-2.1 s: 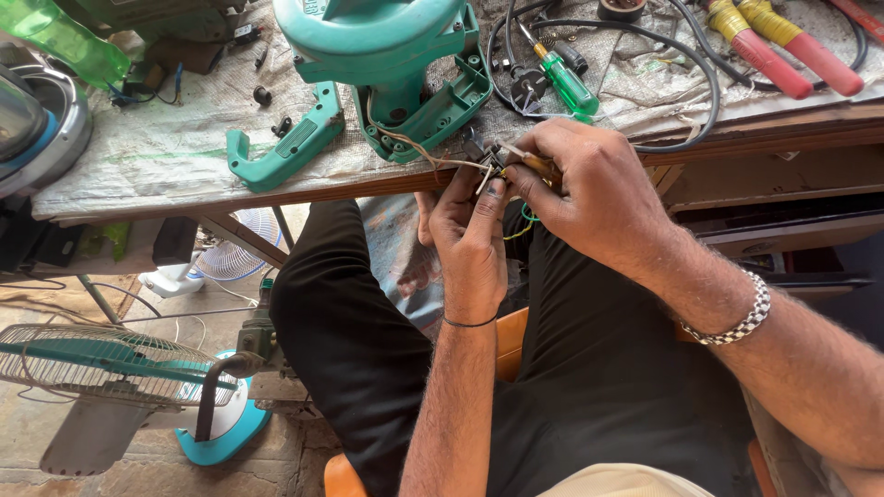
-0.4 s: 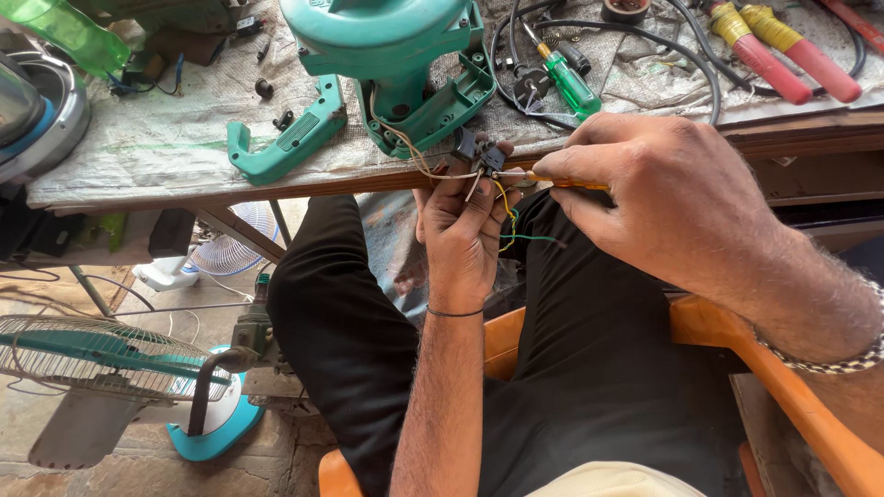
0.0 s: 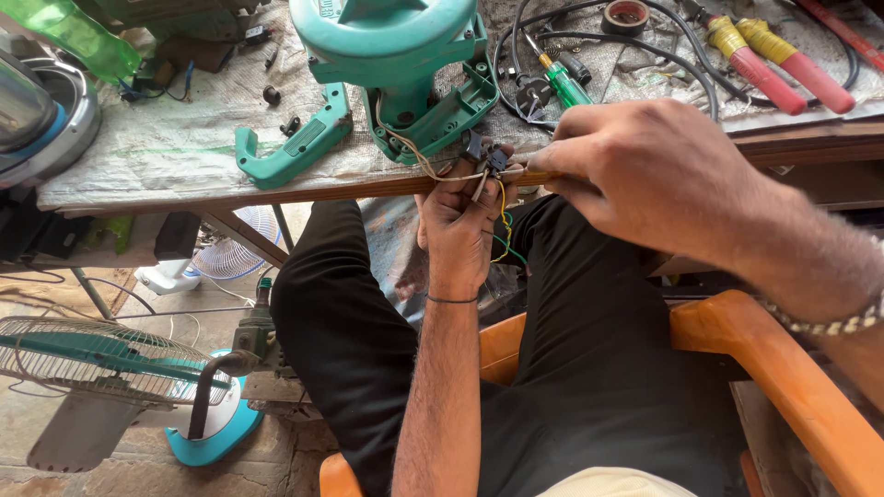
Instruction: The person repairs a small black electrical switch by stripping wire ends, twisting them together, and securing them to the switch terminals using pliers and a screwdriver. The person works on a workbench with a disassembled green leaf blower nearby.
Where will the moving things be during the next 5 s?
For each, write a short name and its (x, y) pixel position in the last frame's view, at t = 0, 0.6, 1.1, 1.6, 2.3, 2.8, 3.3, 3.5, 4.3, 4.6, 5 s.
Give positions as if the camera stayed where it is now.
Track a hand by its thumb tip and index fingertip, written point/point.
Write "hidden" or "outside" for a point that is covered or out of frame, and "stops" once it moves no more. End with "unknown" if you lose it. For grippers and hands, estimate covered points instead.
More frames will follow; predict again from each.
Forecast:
small black electrical switch: (492, 157) (490, 160) (491, 160) (487, 154) (488, 160) (486, 158) (486, 155) (484, 152) (530, 140) (526, 140) (519, 150)
orange-handled screwdriver: (539, 177) (523, 172) (515, 174) (508, 168) (514, 172) (505, 171) (503, 169) (506, 170) (545, 120) (567, 132) (642, 115)
thin yellow and green wire: (507, 235) (508, 237) (506, 236) (507, 229) (509, 236) (504, 235) (505, 232) (503, 230) (498, 188) hidden hidden
left hand: (494, 182)/(489, 148) (493, 182)/(488, 151) (493, 186)/(482, 156) (487, 180)/(486, 162) (494, 185)/(487, 170) (482, 182)/(485, 162) (486, 182)/(485, 168) (485, 179)/(485, 164) (513, 179)/(477, 153) (518, 170)/(500, 120) (520, 179)/(506, 145)
right hand: (554, 188)/(536, 166) (553, 169)/(572, 157) (574, 163)/(568, 161) (568, 161)/(563, 157) (534, 170)/(540, 165) (561, 162)/(540, 165) (553, 174)/(537, 171) (533, 179)/(510, 172) (538, 178)/(523, 108) (567, 158)/(530, 94) (613, 121)/(602, 41)

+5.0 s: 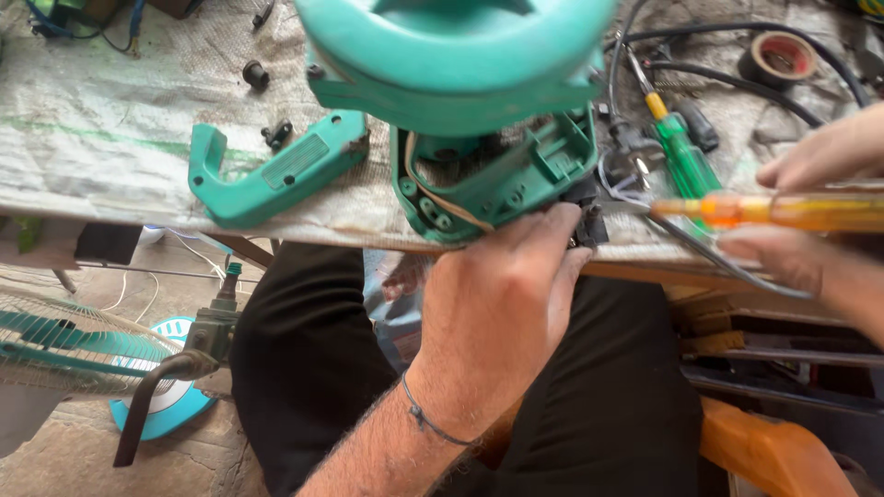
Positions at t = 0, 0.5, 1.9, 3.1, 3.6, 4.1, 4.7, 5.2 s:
small black electrical switch: (588, 221) (579, 212) (549, 206) hidden (540, 230) hidden hidden (553, 242)
orange-handled screwdriver: (767, 210) (701, 190) (607, 193) (550, 198) (571, 183) (555, 203) (560, 199) (587, 200)
left hand: (581, 258)/(572, 211) (558, 237)/(558, 234) (563, 245)/(552, 217) (540, 242)/(531, 217) (534, 242)/(532, 209) (538, 250)/(534, 223) (542, 253)/(538, 225) (543, 262)/(539, 228)
right hand: (716, 202)/(739, 95) (638, 202)/(684, 90) (585, 235)/(608, 134) (561, 216)/(523, 138) (550, 210)/(538, 125) (569, 220)/(525, 142) (544, 232)/(535, 130) (582, 227)/(547, 145)

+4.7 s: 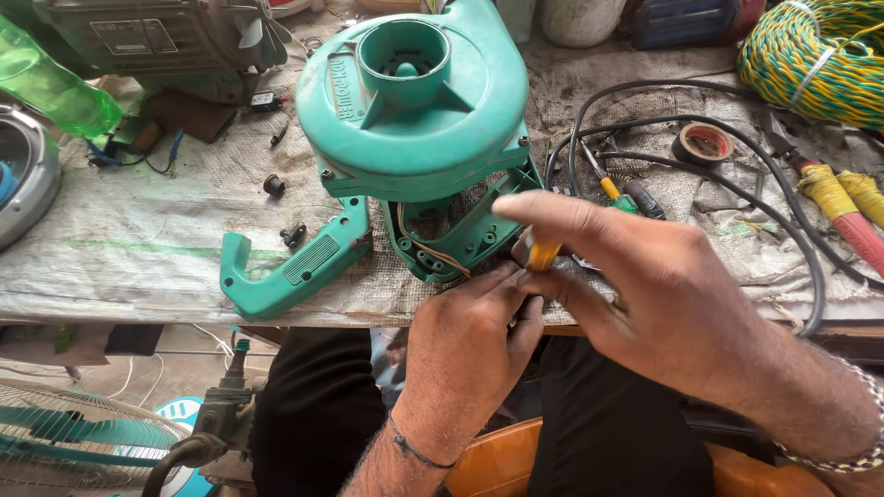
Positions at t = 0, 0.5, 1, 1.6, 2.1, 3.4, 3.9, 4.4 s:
small black electrical switch: hidden (545, 291) (551, 286) (541, 277) (527, 259) (536, 243) (551, 263) (545, 286)
orange-handled screwdriver: (543, 254) (563, 251) (561, 251) (572, 255) (560, 240) (571, 217) (627, 226) (660, 173)
left hand: (538, 304)/(531, 278) (541, 312)/(533, 280) (550, 295)/(545, 258) (554, 308)/(544, 277) (545, 290)/(535, 264) (558, 281)/(547, 255) (522, 289)/(525, 216) (491, 279)/(498, 228)
right hand: (535, 284)/(511, 200) (568, 276)/(523, 211) (578, 281)/(530, 216) (583, 271)/(557, 199) (572, 256)/(548, 196) (565, 254)/(558, 184) (613, 255)/(599, 204) (601, 198)/(631, 117)

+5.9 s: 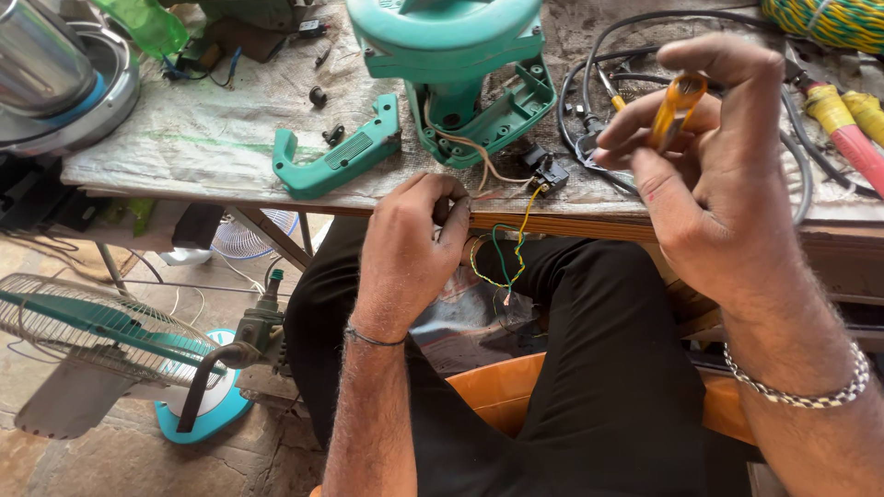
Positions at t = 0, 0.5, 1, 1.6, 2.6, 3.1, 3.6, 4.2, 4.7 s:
small black electrical switch: (548, 171) (548, 171) (548, 171) (514, 176) hidden hidden hidden (519, 195) hidden
orange-handled screwdriver: (675, 110) (751, 43) (713, 123) stops
short reddish wire piece: (479, 196) (491, 184) (498, 193) (496, 194) (507, 187) (518, 185) (510, 184) (511, 189) (495, 185)
left hand: (468, 207)/(458, 198) (477, 185)/(477, 183) (480, 191)/(480, 181) (493, 191)/(488, 180) (494, 187)/(496, 175) (503, 192)/(506, 176) (502, 189)/(505, 172) (500, 189)/(502, 174) (487, 184)/(497, 176)
right hand: (647, 151)/(678, 70) (739, 86)/(775, 74) (517, 197)/(513, 182) (528, 200)/(509, 192) (506, 197)/(511, 177) (524, 178)/(510, 150) (519, 176)/(510, 147) (524, 180)/(511, 145) (506, 197)/(503, 168)

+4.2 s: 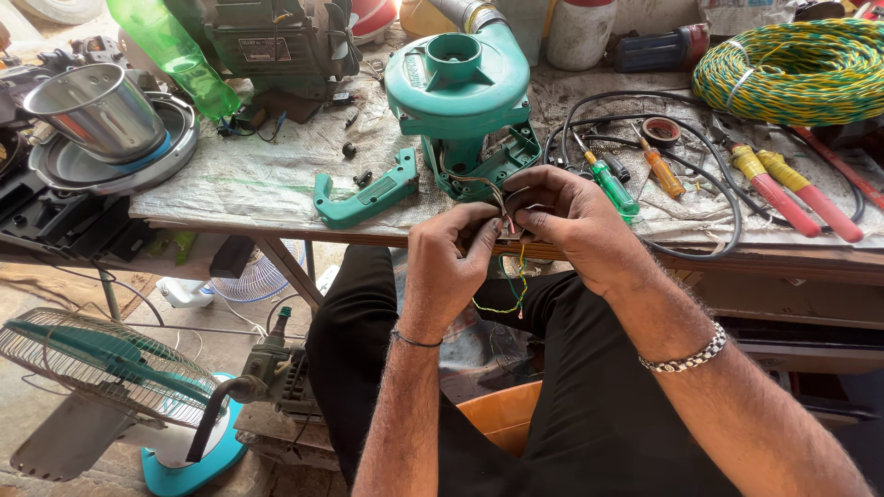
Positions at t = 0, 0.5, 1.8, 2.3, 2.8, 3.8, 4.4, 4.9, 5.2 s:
small black electrical switch: (514, 225) hidden (512, 221) (511, 224) (532, 215) stops
thin yellow and green wire: (504, 301) (504, 301) (504, 301) (504, 301) (504, 301) (498, 288) (522, 291) (534, 280) (543, 280)
short reddish wire piece: (507, 222) (493, 220) (509, 207) (505, 208) (507, 212) hidden (368, 158) stops
left hand: (498, 223)/(499, 210) (486, 220)/(494, 215) (500, 217)/(501, 202) (499, 218)/(504, 195) (498, 220)/(497, 194) (353, 172)/(349, 148) (522, 289)/(519, 278) (532, 289)/(535, 271) (535, 283)/(534, 275)
right hand: (517, 217)/(505, 188) (503, 230)/(500, 206) (525, 218)/(519, 209) (520, 222)/(516, 211) (526, 212)/(538, 186) (513, 318)/(504, 292) (546, 295)/(545, 277) (559, 277)/(561, 260) (553, 286)/(555, 273)

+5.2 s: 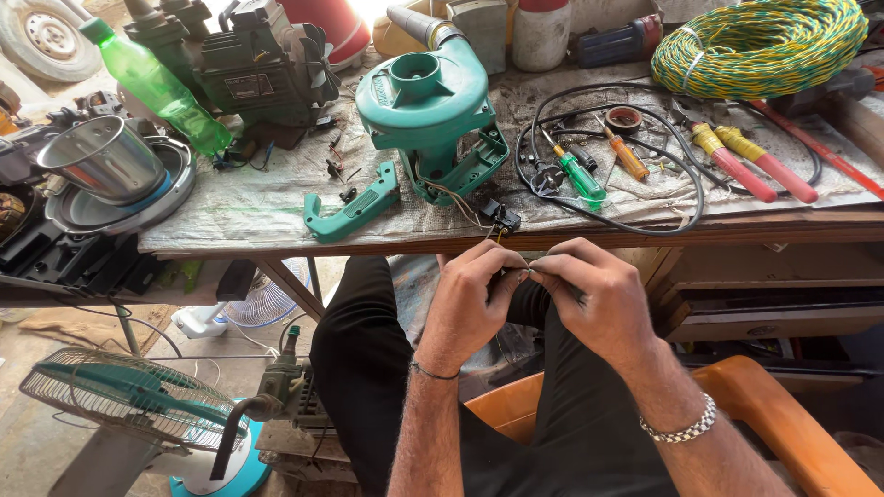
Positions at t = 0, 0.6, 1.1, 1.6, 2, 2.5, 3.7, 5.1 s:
small black electrical switch: (504, 217) (504, 217) (504, 217) (504, 217) (504, 217) (504, 217) (504, 217) (489, 192)
pliers with red and yellow handles: (728, 146) (728, 146) (716, 137) (682, 191) (550, 277) (557, 278) (549, 296) (754, 157)
thin yellow and green wire: (526, 271) (516, 289) (519, 290) (515, 287) (505, 292) (508, 292) (514, 294) (481, 277)
left hand: (522, 275)/(520, 267) (517, 259)/(520, 254) (513, 246)/(518, 242) (504, 247)/(509, 236) (491, 244)/(492, 230) (503, 253)/(509, 241) (498, 253)/(511, 263) (452, 233)/(469, 232)
right hand: (540, 276)/(540, 263) (613, 190)/(616, 188) (703, 152)/(733, 143) (686, 220)/(680, 212) (542, 318)/(554, 289) (552, 320)/(565, 283) (553, 339)/(542, 313) (476, 210)/(477, 191)

